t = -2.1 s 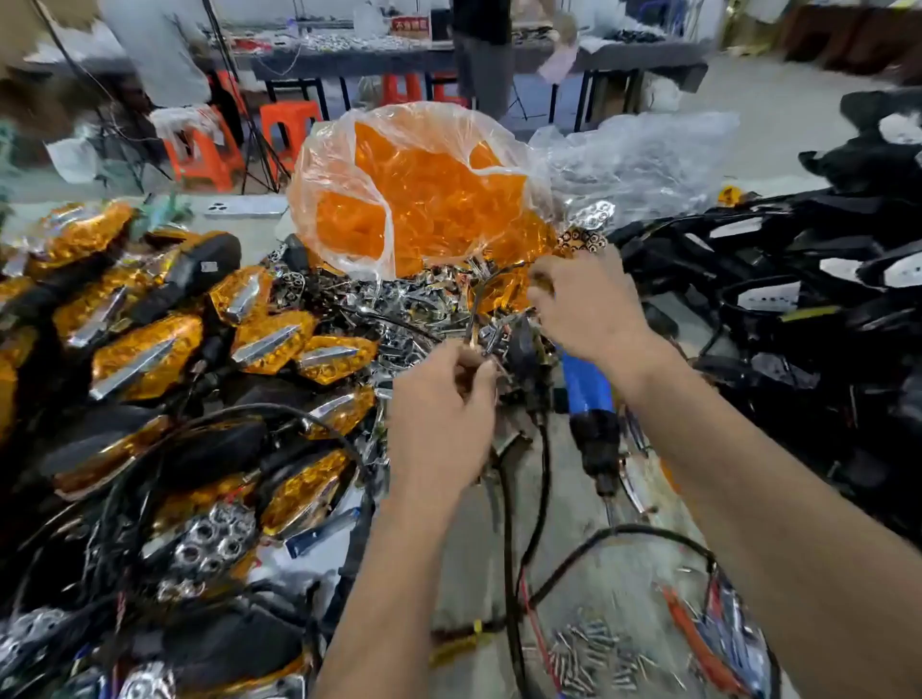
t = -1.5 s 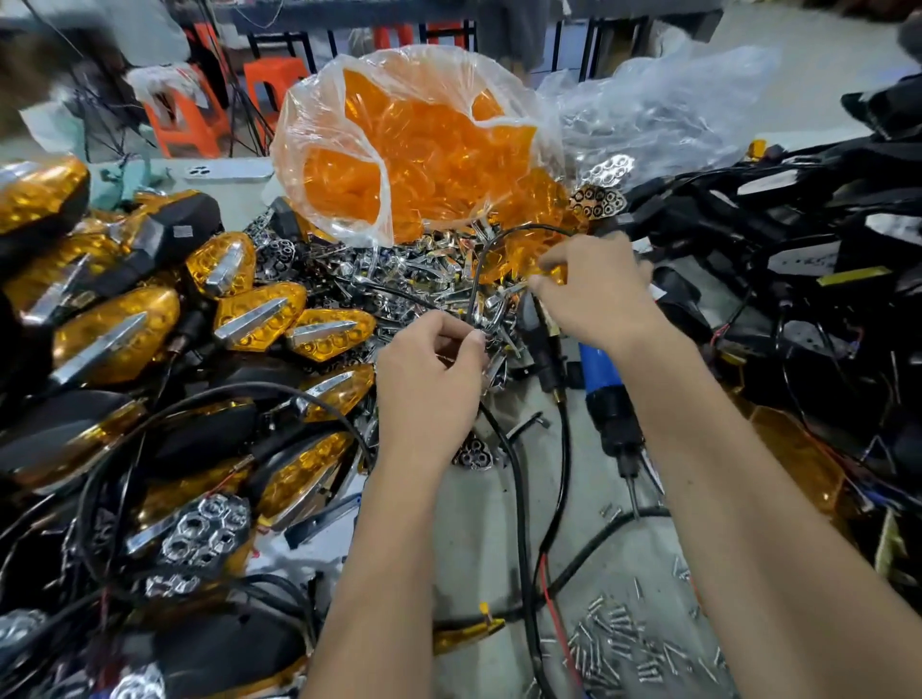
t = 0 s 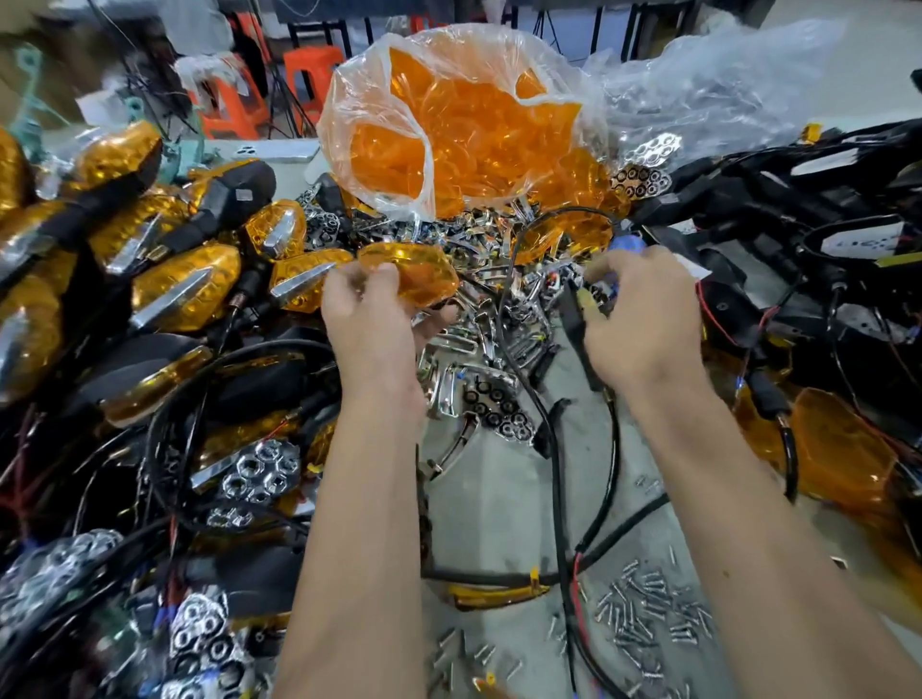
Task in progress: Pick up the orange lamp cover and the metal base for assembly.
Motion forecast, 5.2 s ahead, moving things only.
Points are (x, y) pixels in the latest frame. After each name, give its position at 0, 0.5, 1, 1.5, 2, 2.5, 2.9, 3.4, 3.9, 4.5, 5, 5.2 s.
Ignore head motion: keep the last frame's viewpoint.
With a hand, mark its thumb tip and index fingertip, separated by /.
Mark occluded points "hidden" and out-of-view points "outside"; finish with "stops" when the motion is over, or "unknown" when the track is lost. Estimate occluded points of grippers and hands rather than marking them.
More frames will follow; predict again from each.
orange lamp cover: (409, 272) (371, 259) (399, 258) (470, 293) (456, 290) (457, 291) (461, 290) (475, 293) (478, 303) (466, 301) (487, 288) (488, 286)
chrome trim strip: hidden hidden hidden hidden (469, 409) (510, 413) (541, 297) (513, 295) (502, 297) (495, 310) (494, 295) (494, 292)
left hand: (384, 270)/(382, 262) (375, 262)/(350, 246) (402, 265)/(381, 238) (452, 293)/(461, 260) (440, 296)/(443, 263) (444, 296)/(444, 278) (453, 296)/(451, 297) (462, 300)/(462, 303) (475, 305)/(472, 306) (488, 291)/(467, 289) stops
right hand: (597, 309)/(590, 269) (483, 372)/(467, 324) (457, 386)/(446, 373) (512, 343)/(509, 340) (463, 431)/(488, 408) (502, 431)/(514, 409) (528, 327)/(526, 315) (510, 323)/(512, 314) (497, 315)/(499, 303) (494, 319)/(489, 293) (503, 315)/(508, 304) (505, 311)/(512, 301)

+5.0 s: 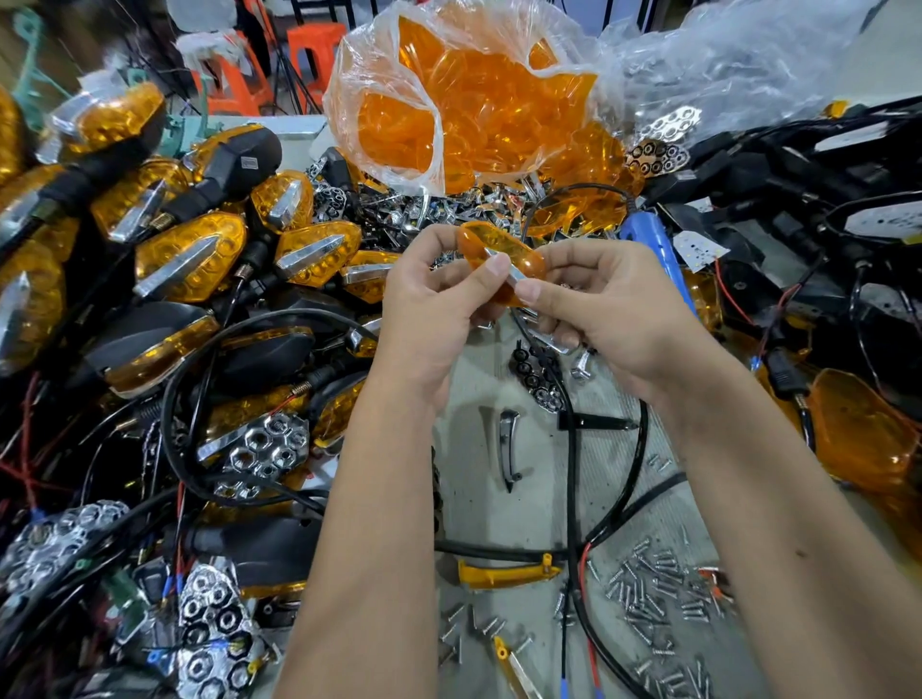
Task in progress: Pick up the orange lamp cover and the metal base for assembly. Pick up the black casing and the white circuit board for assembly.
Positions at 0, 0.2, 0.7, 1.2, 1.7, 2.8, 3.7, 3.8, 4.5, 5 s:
orange lamp cover: (501, 258) (503, 256) (506, 260) (524, 289) (488, 352) (540, 400) stops
black wired casing with white circuit board: hidden hidden hidden hidden hidden hidden hidden hidden outside (729, 72)
left hand: (502, 264)/(485, 261) (502, 261)/(485, 260) (504, 259)/(486, 267) (497, 252)/(499, 284) (478, 320)/(481, 318) (695, 289)/(697, 299) outside outside outside (743, 129)/(762, 166)
right hand: (517, 288)/(522, 278) (519, 284)/(526, 274) (522, 289)/(520, 283) (507, 322)/(535, 306) (502, 318)/(498, 308) (714, 295)/(701, 294) outside outside outside (804, 187)/(793, 253)

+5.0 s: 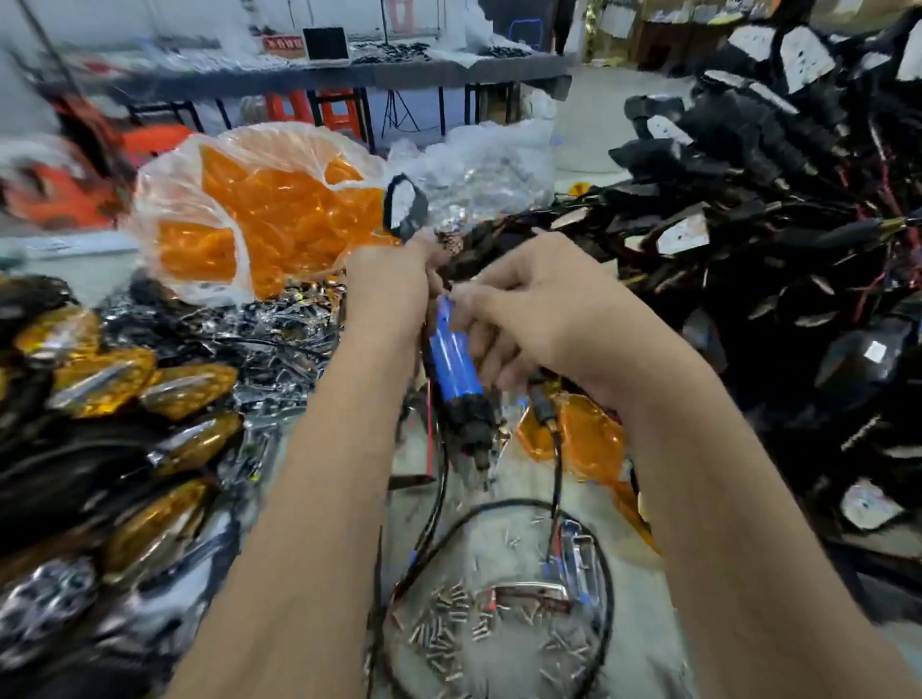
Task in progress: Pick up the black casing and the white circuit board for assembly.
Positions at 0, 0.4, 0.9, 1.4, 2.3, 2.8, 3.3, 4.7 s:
black wired casing with white circuit board: (405, 209) (354, 351) (341, 375) (351, 377) (347, 377) (342, 378) (341, 376) (359, 411)
left hand: (433, 243)/(447, 268) (382, 373)/(370, 432) (334, 366)/(358, 378) (348, 378)/(363, 388) (345, 380)/(360, 388) (340, 378)/(356, 387) (339, 375)/(355, 386) (347, 402)/(365, 361)
right hand: (459, 286)/(467, 331) (359, 330)/(376, 359) (339, 338)/(337, 349) (341, 340)/(353, 346) (328, 333)/(365, 343) (325, 333)/(363, 346) (324, 330)/(358, 346) (335, 378)/(363, 386)

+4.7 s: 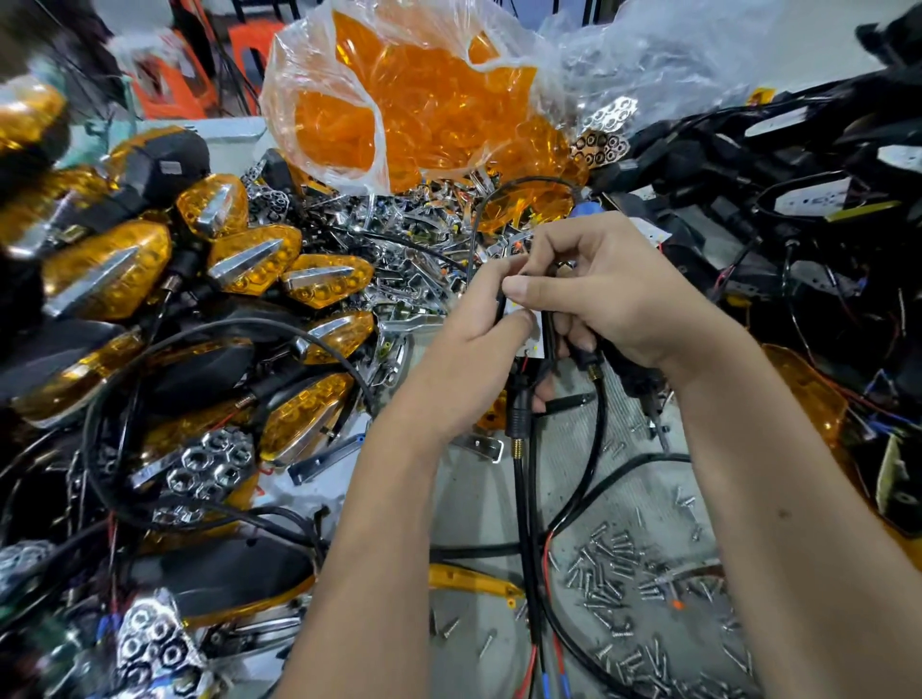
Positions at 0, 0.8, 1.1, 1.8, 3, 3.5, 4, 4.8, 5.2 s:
black wired casing with white circuit board: (529, 324) (519, 320) (513, 326) (520, 310) (515, 315) (505, 312) (388, 295) (426, 306) (461, 316)
chrome LED reflector panel: hidden hidden hidden hidden hidden hidden hidden (471, 193) (498, 269)
left hand: (518, 312)/(544, 266) (514, 311)/(540, 317) (505, 323)/(539, 315) (405, 284)/(432, 256) (501, 301)/(536, 287) (488, 282)/(519, 303) (363, 273)/(398, 267) (407, 298)/(426, 292) (449, 302)/(460, 285)
right hand: (506, 283)/(537, 297) (511, 293)/(529, 298) (513, 296)/(530, 298) (524, 273)/(539, 277) (512, 280)/(523, 275) (499, 268)/(510, 280) (371, 187)/(378, 216) (452, 199)/(467, 189) (484, 272)/(513, 287)

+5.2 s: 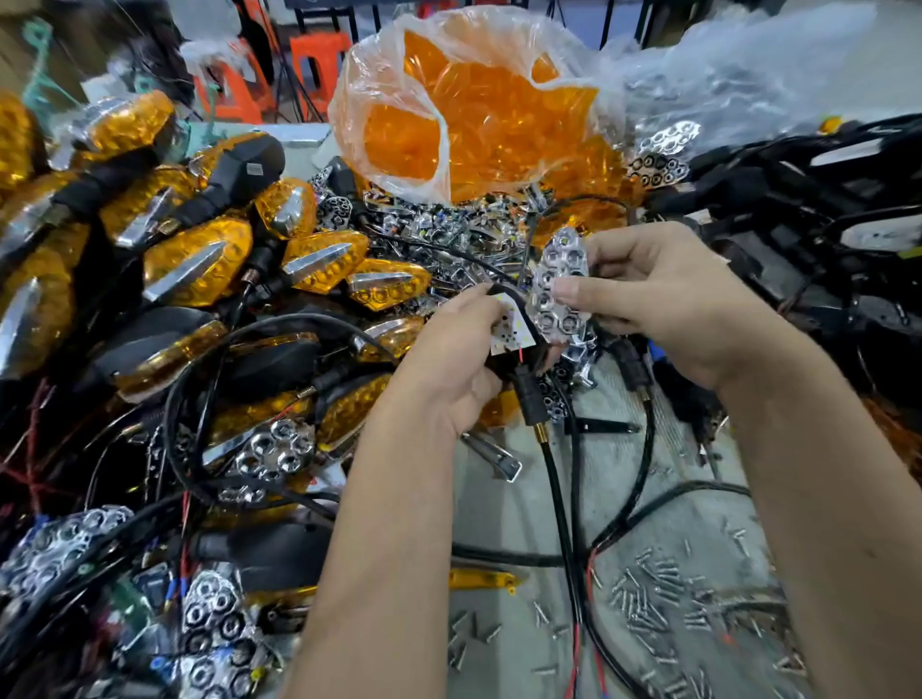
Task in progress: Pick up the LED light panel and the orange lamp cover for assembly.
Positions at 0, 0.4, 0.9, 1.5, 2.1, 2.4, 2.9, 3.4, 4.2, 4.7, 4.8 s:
black wired casing with white circuit board: (513, 327) (515, 334) (513, 341) (513, 338) (514, 335) (512, 338) (494, 313) (487, 287) (498, 281) stops
chrome LED reflector panel: (560, 284) (541, 288) (515, 324) (513, 324) (512, 324) (508, 328) (497, 303) (486, 280) stops
left hand: (503, 312)/(514, 296) (502, 318)/(523, 306) (500, 307)/(518, 308) (491, 300)/(519, 298) (496, 296)/(524, 292) (497, 300)/(520, 291) (487, 279)/(523, 259) (473, 256)/(491, 232) (474, 253)/(487, 234) (474, 260)/(488, 240) (474, 260)/(493, 241)
right hand: (548, 287)/(572, 303) (538, 286)/(545, 298) (514, 325)/(511, 283) (512, 321)/(501, 269) (512, 322)/(503, 265) (505, 332)/(492, 278) (500, 314)/(529, 268) (499, 316)/(503, 314) (503, 307)/(506, 300) (511, 293)/(507, 303) (510, 292)/(503, 301)

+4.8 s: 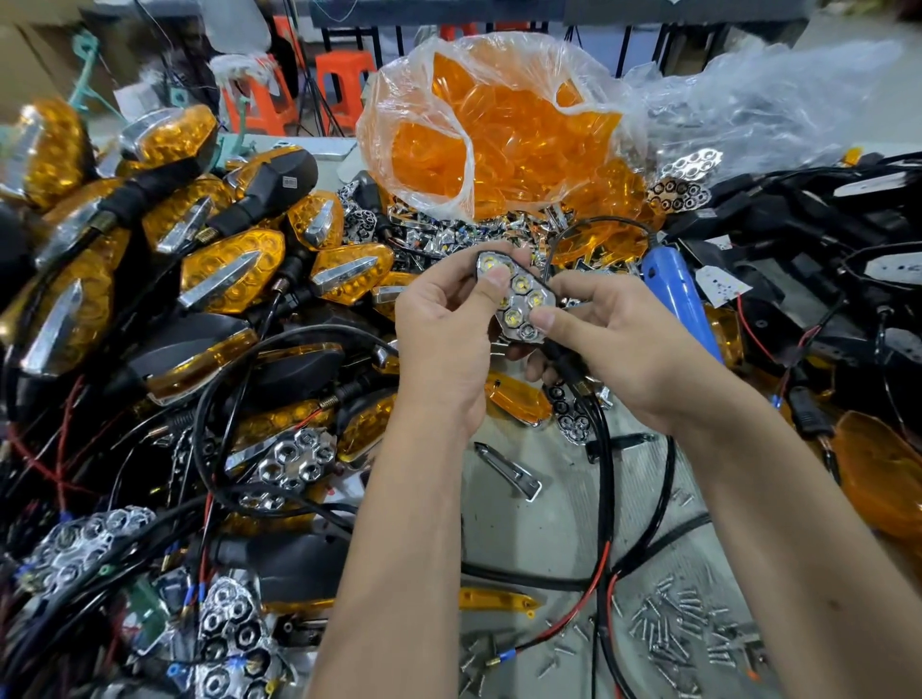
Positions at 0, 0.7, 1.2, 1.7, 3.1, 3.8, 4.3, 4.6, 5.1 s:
orange lamp cover: (516, 399) (516, 399) (516, 399) (516, 399) (516, 399) (514, 358) (554, 255) (552, 265) (530, 304)
chrome trim strip: hidden hidden hidden hidden hidden hidden (562, 242) (563, 255) (540, 292)
black wired casing with white circuit board: (519, 303) (527, 312) (523, 306) (523, 311) (510, 281) (437, 288) (498, 317) (507, 326) (507, 333)
chrome LED reflector panel: (517, 297) (524, 308) (520, 300) (520, 307) (508, 271) (434, 276) (497, 307) (505, 317) (504, 324)
left hand: (500, 278)/(520, 261) (513, 294)/(509, 266) (515, 286)/(506, 276) (510, 296)/(503, 279) (507, 271)/(509, 274) (440, 280)/(442, 285) (509, 308)/(508, 301) (522, 312)/(523, 297) (512, 320)/(516, 299)
right hand: (534, 311)/(526, 319) (541, 293)/(532, 317) (539, 285)/(523, 314) (528, 319)/(517, 315) (503, 322)/(542, 308) (521, 375)/(516, 368) (569, 263)/(555, 268) (560, 281)/(554, 271) (537, 309)/(531, 322)

